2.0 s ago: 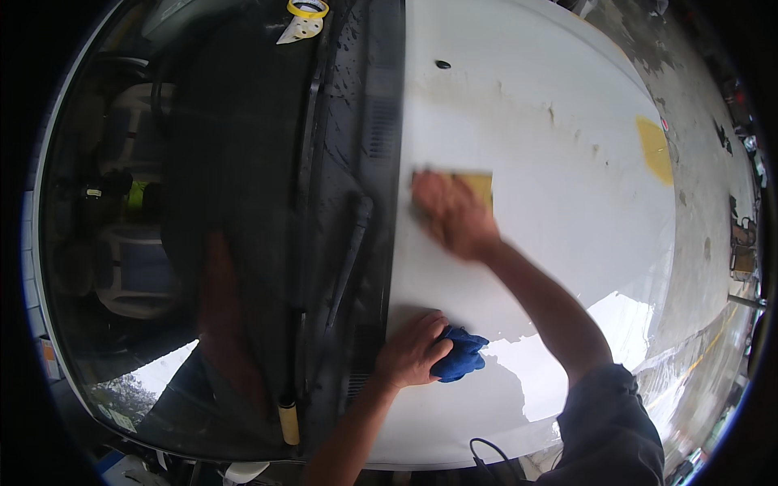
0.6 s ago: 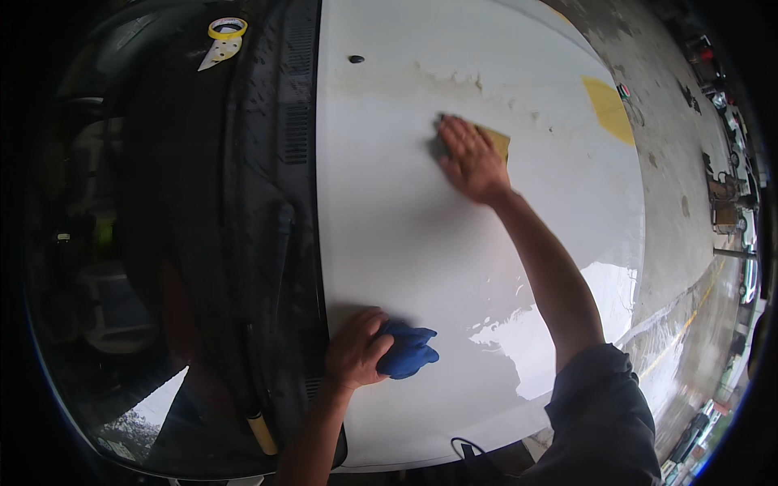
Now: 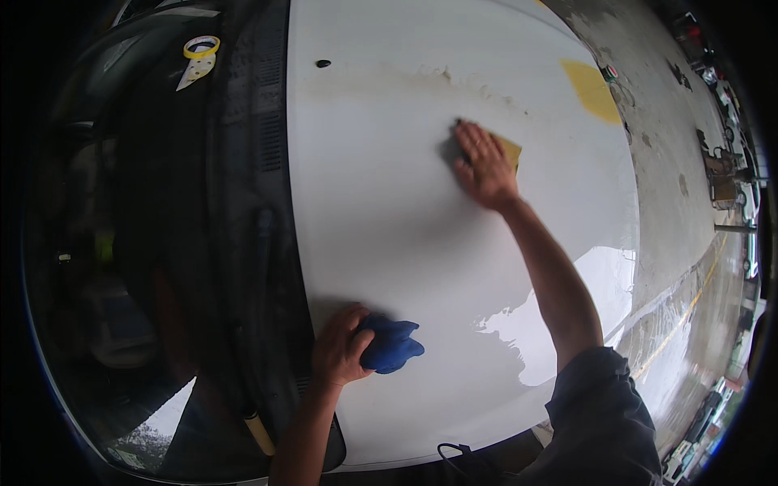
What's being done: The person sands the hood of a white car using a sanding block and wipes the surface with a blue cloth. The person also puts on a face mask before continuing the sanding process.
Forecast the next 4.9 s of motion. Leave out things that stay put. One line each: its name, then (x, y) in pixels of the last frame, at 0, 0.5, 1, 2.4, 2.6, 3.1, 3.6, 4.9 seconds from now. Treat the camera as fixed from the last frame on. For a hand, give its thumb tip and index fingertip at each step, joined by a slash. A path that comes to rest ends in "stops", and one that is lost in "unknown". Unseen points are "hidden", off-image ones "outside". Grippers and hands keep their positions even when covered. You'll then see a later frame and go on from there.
yellow and black sandpaper sheet: (497, 156) (506, 189) (510, 231) (508, 267) (547, 171) (570, 182) (583, 185) (464, 310)
blue cloth: (389, 344) (384, 347) (381, 347) (383, 348) (387, 346) (388, 345) (389, 346) (410, 299)
left hand: (374, 353)/(370, 335) (368, 354)/(367, 335) (366, 354)/(364, 338) (367, 352)/(364, 338) (368, 349)/(366, 334) (372, 345)/(369, 330) (372, 346)/(370, 333) (408, 313)/(395, 288)
right hand: (459, 160)/(459, 128) (466, 198)/(470, 161) (471, 245)/(473, 209) (476, 300)/(468, 266) (516, 176)/(515, 143) (540, 177)/(545, 148) (552, 175)/(563, 148) (425, 331)/(414, 303)

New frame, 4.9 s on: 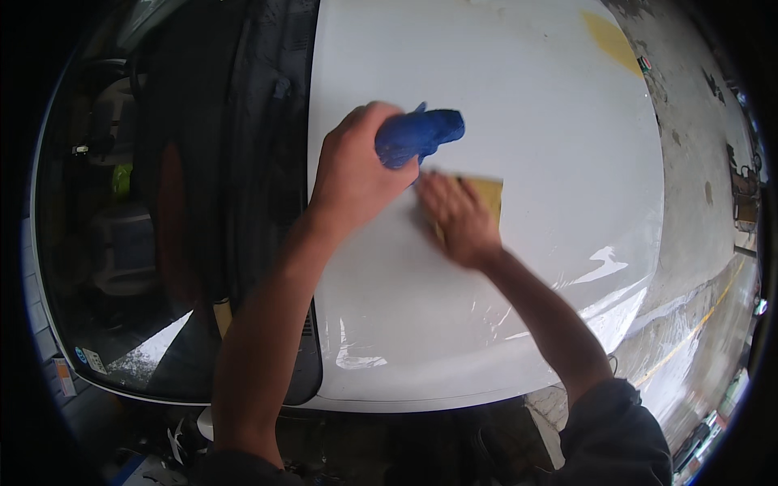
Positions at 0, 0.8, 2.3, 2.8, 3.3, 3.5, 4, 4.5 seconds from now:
yellow and black sandpaper sheet: (477, 202) (422, 155) (378, 106) (376, 161) (371, 100) (373, 155) (366, 145) (383, 185)
blue cloth: (416, 135) (352, 295) (358, 295) (356, 297) (362, 292) (359, 294) (357, 289) (299, 141)
left hand: (413, 154)/(401, 118) (353, 308)/(348, 290) (359, 307)/(352, 290) (357, 309)/(348, 294) (356, 303)/(355, 291) (353, 307)/(352, 296) (352, 297)/(348, 283) (306, 167)/(279, 134)
right hand: (432, 221)/(424, 187) (377, 189)/(363, 150) (351, 135)/(327, 120) (350, 196)/(326, 176) (340, 125)/(322, 101) (352, 190)/(323, 172) (338, 179)/(316, 158) (337, 219)/(317, 199)

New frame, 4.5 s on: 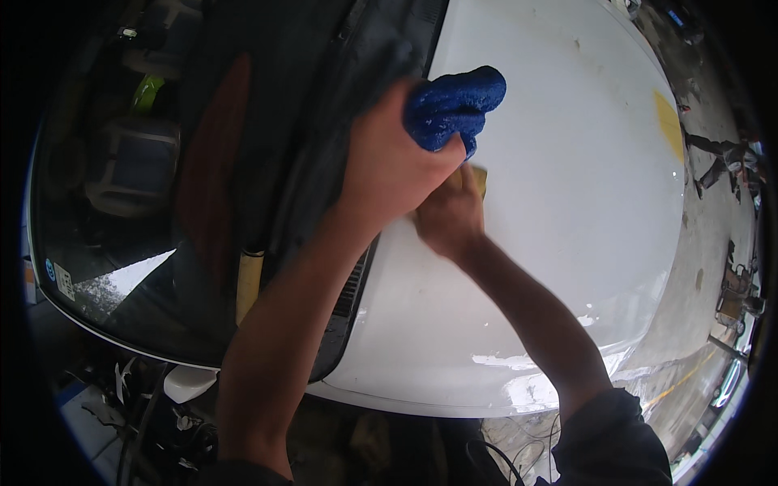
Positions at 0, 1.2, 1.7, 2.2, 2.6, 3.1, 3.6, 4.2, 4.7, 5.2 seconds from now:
yellow and black sandpaper sheet: (478, 183) (433, 273) (437, 246) (443, 273) (450, 247) (449, 261) (472, 257) (513, 224) (472, 227) (479, 244)
blue cloth: (451, 109) (369, 164) (372, 159) (330, 194) (333, 192) stops
left hand: (450, 138)/(426, 92) (375, 161)/(336, 139) (391, 167)/(342, 136) (331, 201)/(315, 172) (340, 200)/(315, 173) (339, 198)/(314, 166) (336, 201)/(310, 171) (336, 202)/(308, 167) (342, 203)/(312, 170) (342, 204)/(309, 168)
right hand: (418, 200)/(403, 174) (385, 284)/(383, 246) (378, 261)/(391, 213) (393, 283)/(402, 240) (402, 260)/(401, 215) (399, 276)/(398, 232) (413, 270)/(435, 223) (460, 248)/(463, 201) (414, 245)/(420, 199) (432, 257)/(431, 218)

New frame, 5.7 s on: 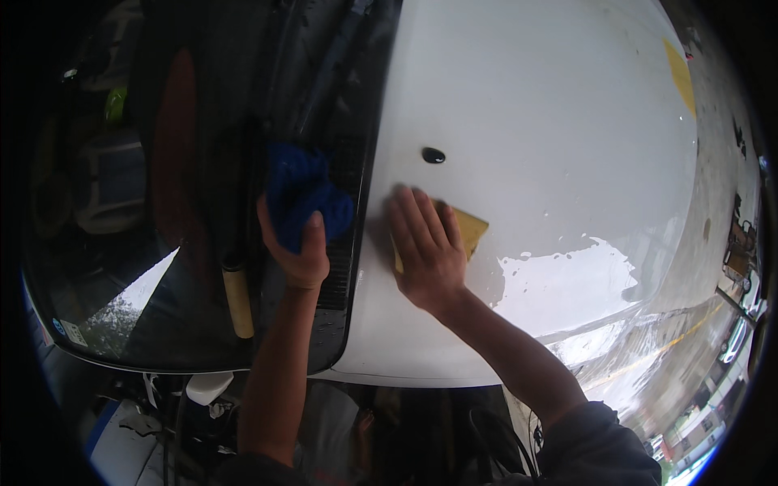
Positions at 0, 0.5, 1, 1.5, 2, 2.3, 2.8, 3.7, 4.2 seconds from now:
yellow and black sandpaper sheet: (451, 236) (431, 221) (419, 215) (418, 217) (421, 187) (439, 218) (494, 208) (535, 222) (392, 235)
right hand: (397, 249)/(395, 203) (361, 226)/(386, 177) (358, 210)/(385, 162) (357, 220)/(381, 171) (359, 176)/(383, 130) (374, 222)/(398, 169) (441, 231)/(439, 187) (581, 215)/(540, 191) (410, 243)/(401, 204)

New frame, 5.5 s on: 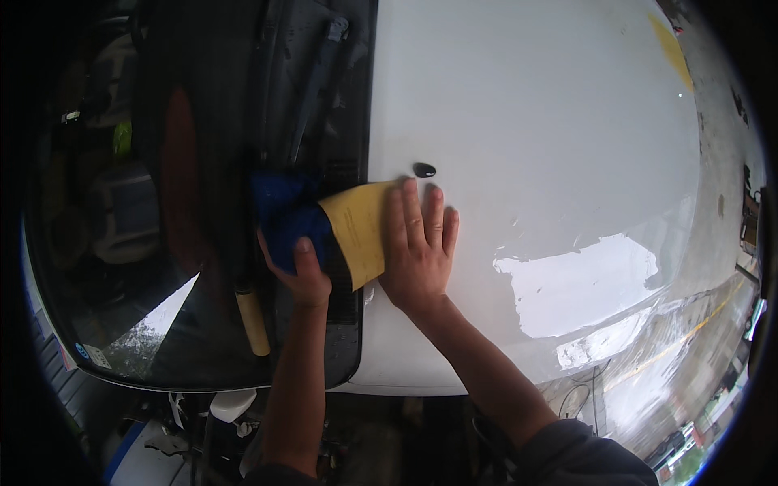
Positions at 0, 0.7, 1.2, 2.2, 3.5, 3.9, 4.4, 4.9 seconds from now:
yellow and black sandpaper sheet: (371, 231) (371, 241) (363, 207) (364, 173) (359, 166) (367, 209) (366, 186) (369, 230)
blue cloth: (292, 219) (308, 162) (381, 134) (295, 235) stops
left hand: (304, 242)/(275, 202) (308, 167)/(271, 134) (387, 112)/(363, 81) (296, 243)/(265, 220) (305, 249)/(272, 220) stops
right hand: (385, 238)/(394, 184) (386, 245)/(393, 201) (383, 193)/(379, 152) (390, 189)/(381, 139) (387, 175)/(389, 133) (397, 212)/(395, 170) (391, 193)/(397, 151) (403, 231)/(391, 188)

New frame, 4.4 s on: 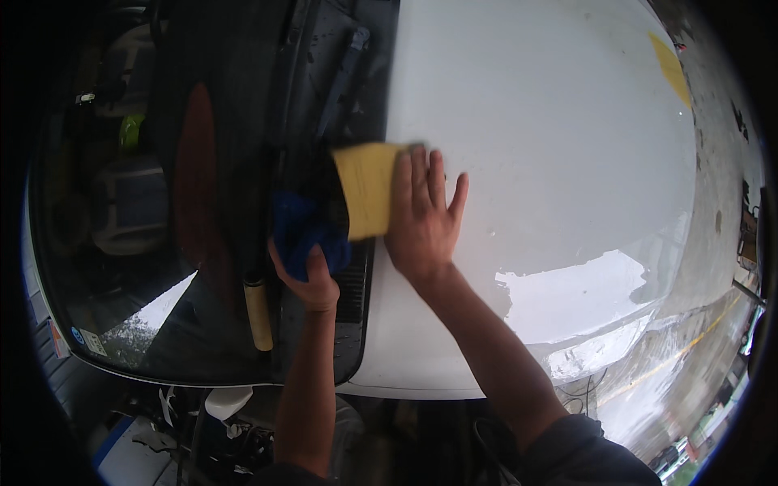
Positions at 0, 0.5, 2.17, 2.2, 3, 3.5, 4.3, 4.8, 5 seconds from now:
yellow and black sandpaper sheet: (378, 188) (379, 231) (477, 230) (480, 229) (547, 231) (508, 279) (461, 162) (440, 154) (453, 150)
blue cloth: (308, 233) (309, 235) (309, 233) (310, 233) (331, 229) (396, 302) stops
left hand: (313, 246)/(283, 217) (315, 250)/(285, 222) (314, 246)/(283, 221) (315, 247)/(283, 221) (356, 257)/(323, 226) (497, 299)/(481, 264) (374, 211)/(361, 173) stops
right hand: (401, 196)/(409, 156) (411, 233)/(402, 191) (483, 213)/(445, 201) (485, 213)/(447, 200) (535, 264)/(533, 259) (505, 293)/(483, 284) (451, 165)/(456, 156) (424, 158)/(433, 154) (436, 156)/(445, 150)

